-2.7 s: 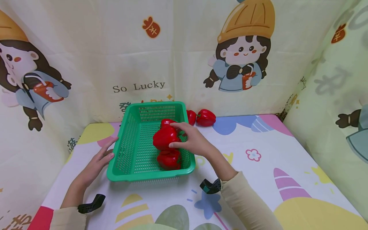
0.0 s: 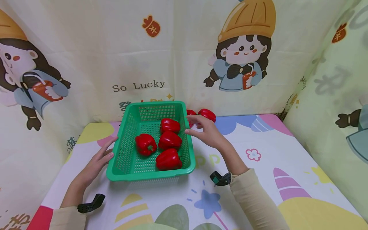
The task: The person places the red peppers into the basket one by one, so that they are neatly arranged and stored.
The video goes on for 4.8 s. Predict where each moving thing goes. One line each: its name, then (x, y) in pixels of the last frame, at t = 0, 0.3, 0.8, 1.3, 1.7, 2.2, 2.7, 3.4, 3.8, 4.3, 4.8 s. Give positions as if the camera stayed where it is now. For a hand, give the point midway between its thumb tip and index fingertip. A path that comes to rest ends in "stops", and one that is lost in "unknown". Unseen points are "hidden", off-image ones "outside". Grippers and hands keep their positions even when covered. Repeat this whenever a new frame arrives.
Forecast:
right hand: (186, 126) (188, 125) (194, 123) (198, 121) (201, 121) (204, 120) (207, 119) (210, 118) stops

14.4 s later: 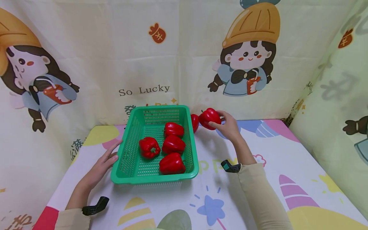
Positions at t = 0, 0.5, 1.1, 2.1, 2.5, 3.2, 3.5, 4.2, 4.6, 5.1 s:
red bell pepper: (209, 119) (208, 118) (206, 120) (196, 122) (193, 123) (190, 125) (188, 127) (181, 131) (178, 133) (175, 137)
right hand: (213, 118) (212, 117) (208, 118) (198, 120) (196, 121) (191, 124) (189, 126) (183, 129) (180, 132) (176, 135)

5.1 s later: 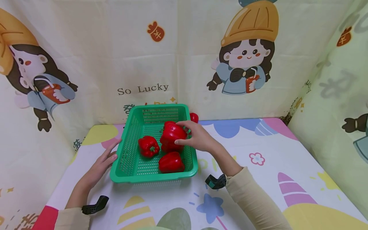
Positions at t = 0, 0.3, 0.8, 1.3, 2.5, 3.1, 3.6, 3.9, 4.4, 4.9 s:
red bell pepper: (174, 136) (172, 139) (168, 145) (166, 149) (144, 164) stops
right hand: (176, 134) (174, 137) (170, 143) (167, 147) (176, 134) (182, 130) (186, 127) (190, 126) (193, 124) (195, 123)

